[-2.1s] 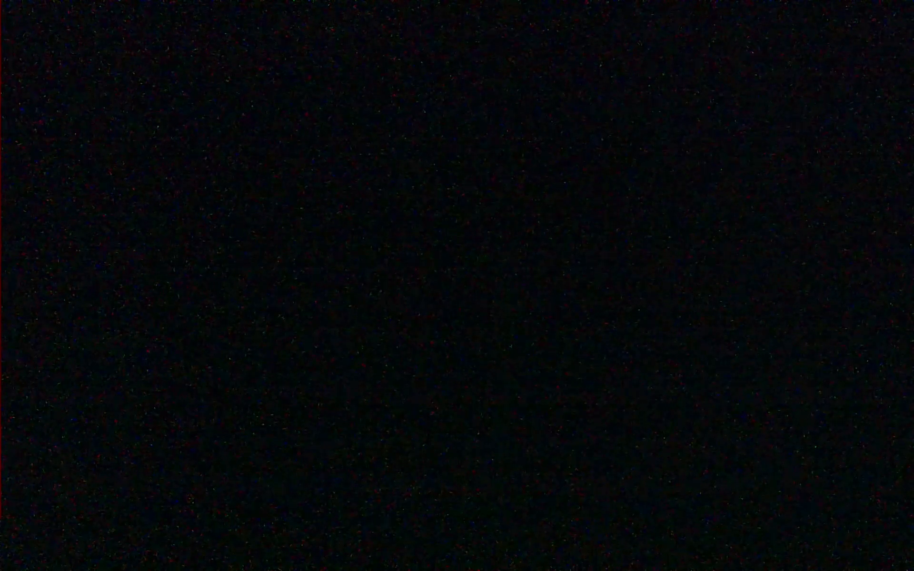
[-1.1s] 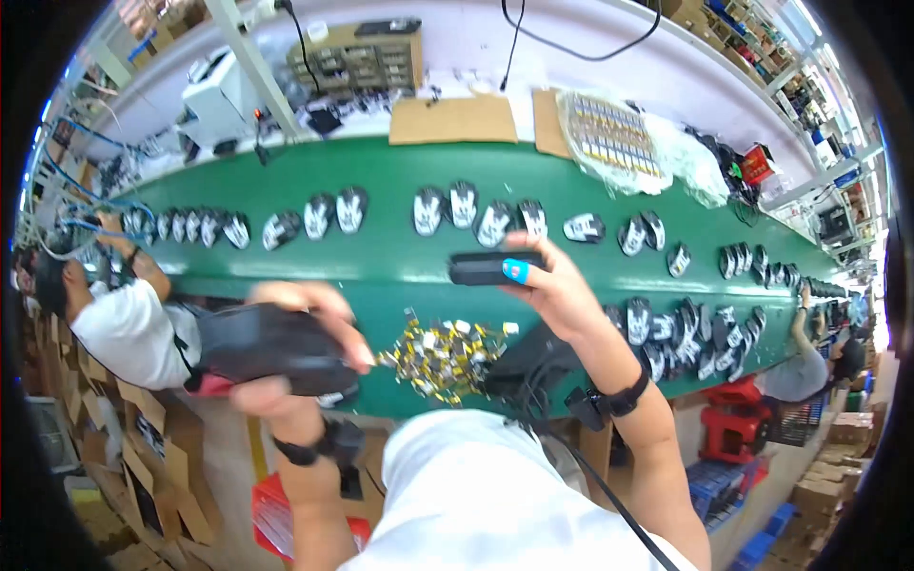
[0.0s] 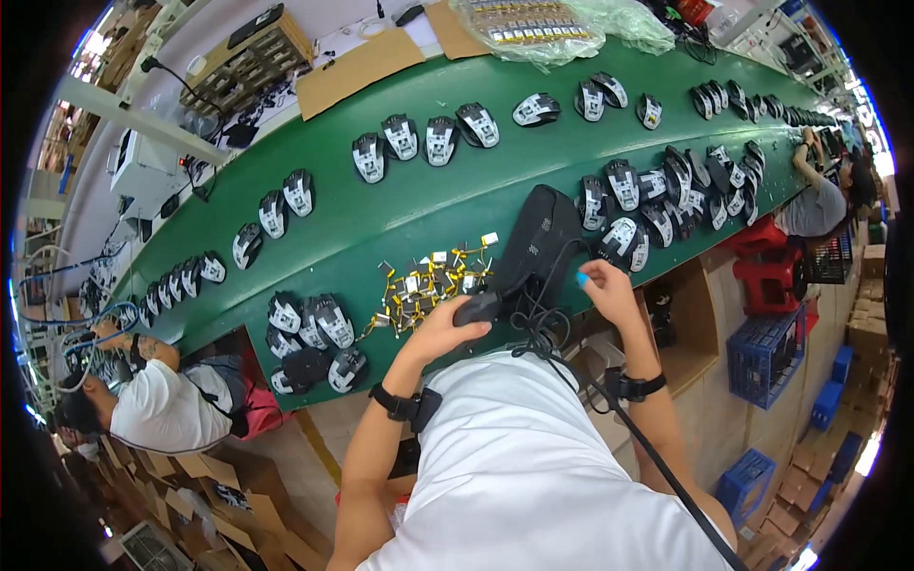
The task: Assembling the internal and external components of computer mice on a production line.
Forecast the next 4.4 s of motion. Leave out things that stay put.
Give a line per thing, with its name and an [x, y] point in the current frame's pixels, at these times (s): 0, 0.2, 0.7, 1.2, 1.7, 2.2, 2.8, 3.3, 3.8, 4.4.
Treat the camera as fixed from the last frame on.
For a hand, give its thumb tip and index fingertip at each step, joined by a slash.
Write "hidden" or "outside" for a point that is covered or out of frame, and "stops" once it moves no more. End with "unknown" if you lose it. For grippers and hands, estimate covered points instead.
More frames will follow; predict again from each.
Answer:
black and silver mouse shell: [477, 308] [464, 316] [422, 278] [372, 271] stops
black waist pouch: [540, 246] [540, 246] [540, 246] [560, 222] [554, 213] [565, 212] [575, 214] [597, 241] [586, 228] [609, 260]
left hand: [486, 326]/[483, 312] [472, 311]/[474, 301] [426, 274]/[407, 254] [566, 238]/[536, 255] [565, 205]/[575, 217] [561, 202]/[572, 213] [546, 194]/[562, 194] [587, 224]/[598, 230] [599, 214]/[608, 225] [577, 274]/[576, 286]
right hand: [580, 277]/[581, 273] [557, 260]/[560, 268] [560, 294]/[562, 294] [571, 298]/[575, 280] [651, 288]/[630, 263] [623, 256]/[617, 233] [703, 319]/[702, 320] [731, 289]/[730, 288] [622, 304]/[620, 296] [639, 337]/[630, 326]

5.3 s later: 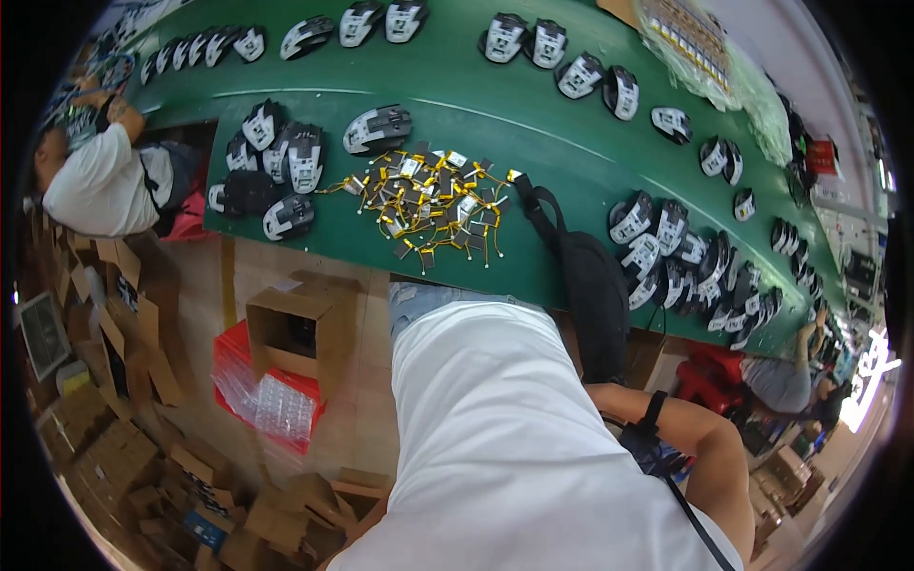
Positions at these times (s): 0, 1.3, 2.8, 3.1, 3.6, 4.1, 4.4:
left hand: [439, 363]/[446, 351] [427, 429]/[431, 412] [308, 419]/[330, 375] [317, 412]/[323, 399] [331, 404]/[333, 393] [327, 403]/[326, 393] [329, 395]/[330, 388]
right hand: [562, 418]/[547, 405] [625, 206]/[602, 157] [429, 406]/[429, 375] [384, 430]/[384, 408] [386, 424]/[386, 405] stops

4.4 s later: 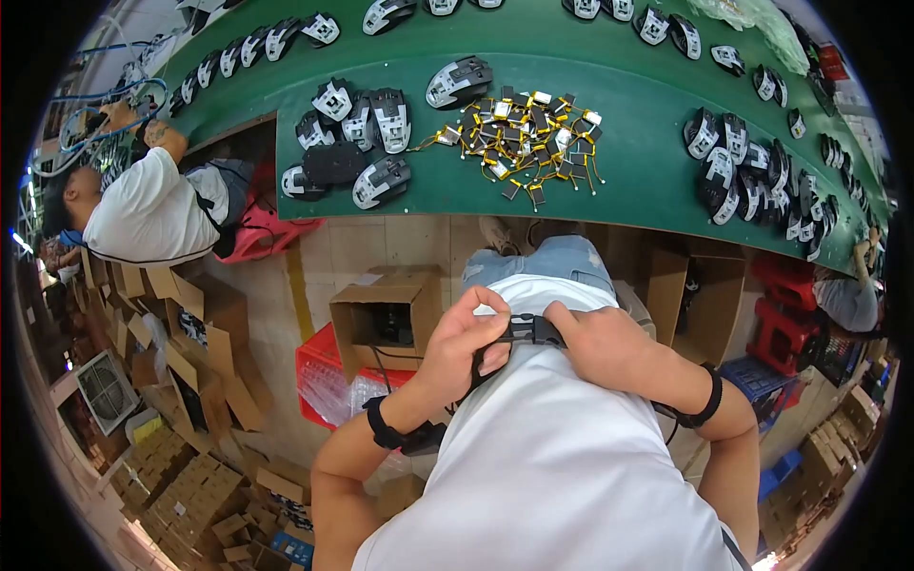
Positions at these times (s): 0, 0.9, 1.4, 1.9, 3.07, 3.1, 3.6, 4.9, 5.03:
black and silver mouse shell: [651, 26] [651, 26] [651, 26] [651, 26] [651, 26] [651, 26] [669, 29] [665, 91] [662, 94]
black and silver mouse shell: [727, 59] [727, 59] [727, 59] [727, 59] [727, 59] [727, 59] [722, 56] [697, 83] [696, 82]
left hand: [506, 319]/[504, 314] [568, 286]/[562, 284] [650, 156]/[631, 140] outside [821, 118]/[808, 127] [812, 122]/[794, 126] [705, 31]/outside [689, 91]/[657, 59] [690, 92]/[655, 71]
right hand: [569, 344]/[565, 325] [599, 314]/[595, 290] [737, 132]/[727, 128] [758, 63]/[762, 66] [800, 37]/[799, 38] [795, 40]/[795, 44] [726, 36]/[737, 30] [707, 74]/[704, 43] [703, 77]/[700, 49]

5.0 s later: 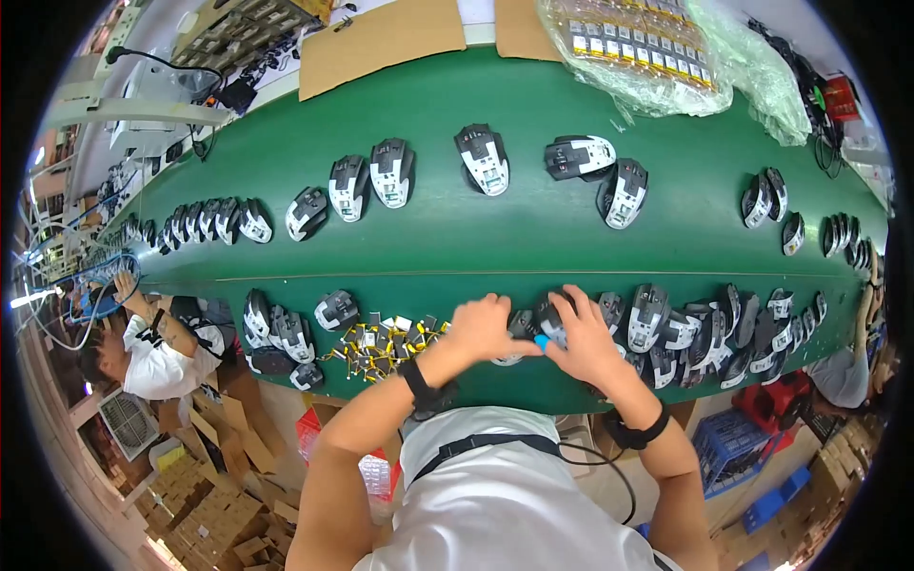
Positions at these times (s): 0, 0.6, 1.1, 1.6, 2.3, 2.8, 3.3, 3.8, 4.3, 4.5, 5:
black and silver mouse shell: [483, 158] [501, 151] [582, 197] [483, 360] [454, 372] hidden hidden hidden hidden hidden hidden
black and silver mouse shell: [580, 157] [580, 157] [592, 156] [483, 324] [516, 319] stops
black and silver mouse shell: [623, 193] [613, 190] [621, 183] [513, 350] hidden hidden hidden hidden hidden hidden hidden
black and silver mouse shell: [391, 171] [391, 171] [391, 171] [391, 171] [391, 171] [386, 186] [306, 319] [245, 432] [257, 498] [264, 516] [277, 528]
small battery with wires: hidden hidden hidden hidden hidden hidden [377, 367] [311, 457] [332, 494] [339, 503] [350, 514]
left hand: [530, 351]/[501, 316] [519, 161]/[496, 115] [603, 180]/[574, 143] [494, 317]/[477, 301] [430, 305]/[425, 290] [409, 198]/[365, 170] [313, 334]/[312, 296] [266, 451]/[247, 405] [283, 514]/[258, 470] [294, 530]/[253, 487] [312, 542]/[270, 504]
right hand: [552, 332]/[564, 284] [597, 204]/[611, 167] [628, 174]/[626, 156] [504, 355]/[507, 313] [513, 407]/[515, 398] [406, 352]/[406, 345] [377, 369]/[378, 353] [311, 459]/[314, 454] [316, 487]/[323, 485] [321, 494]/[328, 494] [328, 504]/[334, 500]

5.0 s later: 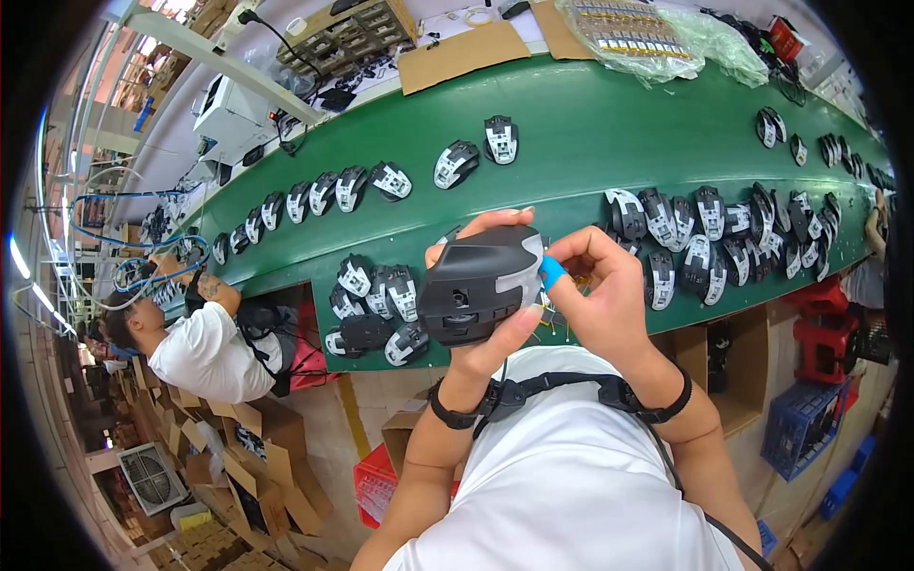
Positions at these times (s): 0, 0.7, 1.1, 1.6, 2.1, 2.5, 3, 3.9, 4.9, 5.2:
black and silver mouse shell: [481, 284] [513, 277] [507, 275] [510, 292] [498, 287] [502, 286] [502, 291] [507, 294] [501, 276] [481, 254]
small battery with wires: [576, 274] [603, 267] [599, 274] [594, 284] [588, 290] [591, 287] [590, 299] [587, 288] [582, 281] [577, 276]
left hand: [539, 308]/[477, 242] [581, 303]/[526, 239] [568, 302]/[515, 228] [570, 313]/[516, 253] [549, 322]/[523, 223] [553, 321]/[525, 222] [554, 325]/[521, 221] [563, 313]/[514, 251] [535, 305]/[530, 234] [499, 265]/[499, 227]
right hand: [544, 269]/[551, 261] [569, 259]/[580, 258] [566, 266]/[579, 266] [565, 277]/[577, 277] [562, 280]/[576, 280] [565, 281]/[579, 278] [568, 296]/[584, 290] [562, 285]/[574, 282] [552, 284]/[550, 270] [581, 280]/[575, 258]

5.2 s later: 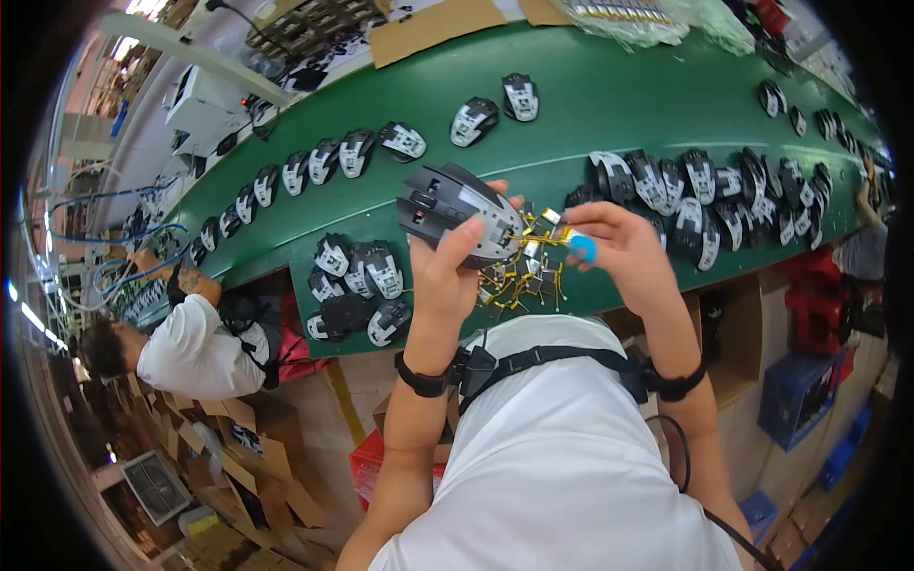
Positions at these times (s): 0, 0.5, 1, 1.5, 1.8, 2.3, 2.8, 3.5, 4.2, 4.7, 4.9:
black and silver mouse shell: [460, 214] [487, 209] [487, 207] [488, 210] [496, 210] [488, 213] [486, 220] [485, 227] [490, 235] [508, 238] [515, 240]
small battery with wires: [568, 236] [558, 221] [551, 230] [554, 237] [555, 228] [536, 239] [526, 257] [516, 271] [512, 278] [536, 270] [541, 277]
left hand: [478, 223]/[478, 181] [501, 210]/[509, 179] [502, 207]/[513, 178] [491, 206]/[515, 183] [490, 196]/[522, 181] [484, 200]/[510, 181] [457, 188]/[505, 191] [472, 191]/[506, 200] [465, 200]/[514, 197] [491, 206]/[528, 207] [494, 209]/[536, 203]
right hand: [573, 240]/[566, 216] [557, 231]/[552, 196] [548, 231]/[555, 221] [547, 240]/[568, 234] [547, 241]/[557, 225] [554, 249]/[540, 227] [558, 268]/[536, 251] [551, 277]/[536, 263] [552, 291]/[523, 274] [551, 270]/[555, 258] [558, 281]/[555, 268]

